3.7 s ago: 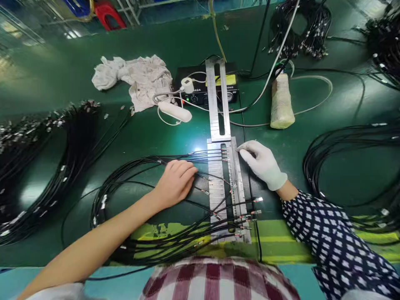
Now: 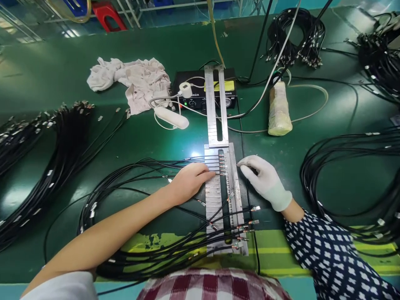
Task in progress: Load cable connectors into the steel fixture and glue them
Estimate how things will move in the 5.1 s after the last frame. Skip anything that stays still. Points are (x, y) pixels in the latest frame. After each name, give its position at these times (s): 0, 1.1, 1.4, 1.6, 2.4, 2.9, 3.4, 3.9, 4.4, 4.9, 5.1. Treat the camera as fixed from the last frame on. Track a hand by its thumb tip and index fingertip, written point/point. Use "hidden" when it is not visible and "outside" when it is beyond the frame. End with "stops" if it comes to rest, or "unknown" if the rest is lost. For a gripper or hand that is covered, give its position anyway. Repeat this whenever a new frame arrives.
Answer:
black cable with metal connectors: (198, 200) (189, 192) (209, 182) (213, 178) (214, 178) (210, 180) (210, 180) hidden hidden hidden hidden
black cable with metal connectors: (199, 215) (199, 215) (199, 215) (199, 215) (199, 215) (199, 211) (206, 191) (212, 182) stops
left hand: (207, 176)/(214, 174) (185, 190)/(187, 194) (202, 185)/(209, 182) (201, 180)/(213, 179) (203, 181)/(214, 178) (200, 206)/(206, 198) (197, 195)/(207, 191) (200, 185)/(210, 182) (198, 191)/(209, 183) (202, 183)/(205, 183) (199, 182)/(199, 185)
right hand: (242, 166)/(239, 170) (242, 167)/(239, 169) (243, 166)/(239, 169) (242, 166)/(239, 170) (242, 166)/(239, 169) (237, 190)/(228, 185) (242, 204)/(236, 201) (245, 179)/(241, 181) stops

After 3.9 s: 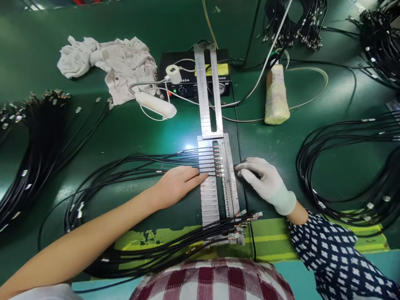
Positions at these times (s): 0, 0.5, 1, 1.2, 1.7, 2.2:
left hand: (194, 179)/(205, 175) (193, 184)/(204, 176) (197, 176)/(200, 176) (194, 176)/(194, 179) (188, 176)/(192, 179) (207, 203)/(220, 199)
right hand: (241, 171)/(237, 173) (242, 168)/(237, 171) (241, 170)/(236, 170) (242, 170)/(236, 171) (240, 174)/(235, 173) (228, 188)/(228, 197)

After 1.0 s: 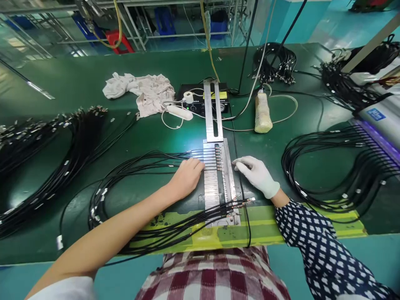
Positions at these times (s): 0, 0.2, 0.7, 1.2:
left hand: (201, 170)/(204, 171) (199, 170)/(199, 173) (196, 165)/(199, 168) (210, 179)/(220, 173)
right hand: (237, 163)/(234, 165) (238, 163)/(233, 165) (235, 163)/(232, 164) (226, 164)/(226, 177)

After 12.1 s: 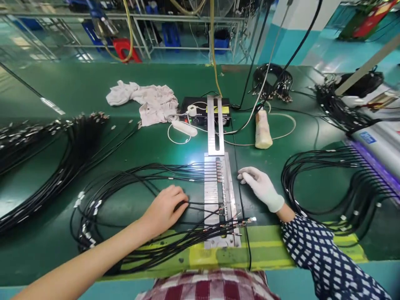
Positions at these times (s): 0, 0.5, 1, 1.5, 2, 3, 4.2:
black cable with metal connectors: (189, 203) (206, 184) (209, 183) (209, 185) (210, 184) hidden hidden
black cable with metal connectors: (199, 209) (199, 209) (199, 209) (199, 209) (199, 209) (211, 208) (216, 191)
left hand: (187, 201)/(188, 204) (197, 188)/(206, 187) (197, 182)/(210, 183) (194, 188)/(207, 185) (201, 186)/(204, 187) (205, 206)/(226, 197) (196, 191)/(202, 182)
right hand: (243, 173)/(239, 173) (242, 172)/(238, 172) (241, 172)/(237, 172) (242, 171)/(237, 172) (242, 172)/(237, 172) (230, 193)/(225, 202) (240, 198)/(237, 202)

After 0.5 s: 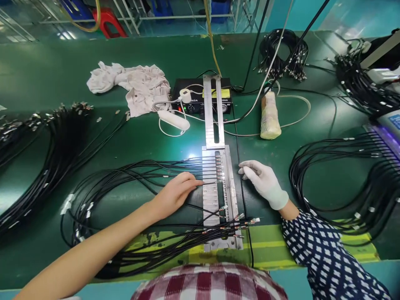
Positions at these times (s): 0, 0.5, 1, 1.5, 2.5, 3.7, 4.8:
black cable with metal connectors: (200, 208) (200, 208) (200, 208) (200, 208) (210, 209) (215, 190) (239, 124)
left hand: (194, 188)/(204, 186) (194, 182)/(209, 182) (192, 187)/(206, 183) (199, 184)/(202, 185) (203, 212)/(225, 205) (192, 194)/(199, 183) unknown
right hand: (245, 168)/(240, 168) (244, 168)/(239, 168) (244, 168)/(239, 168) (244, 168)/(238, 167) (230, 201)/(225, 207) (242, 207)/(239, 210) unknown

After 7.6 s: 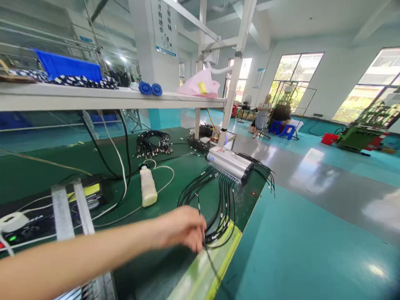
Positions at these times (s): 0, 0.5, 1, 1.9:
black cable with metal connectors: (205, 242) (227, 153) hidden hidden
left hand: (213, 212)/(207, 222) (193, 234)/(190, 232) outside outside

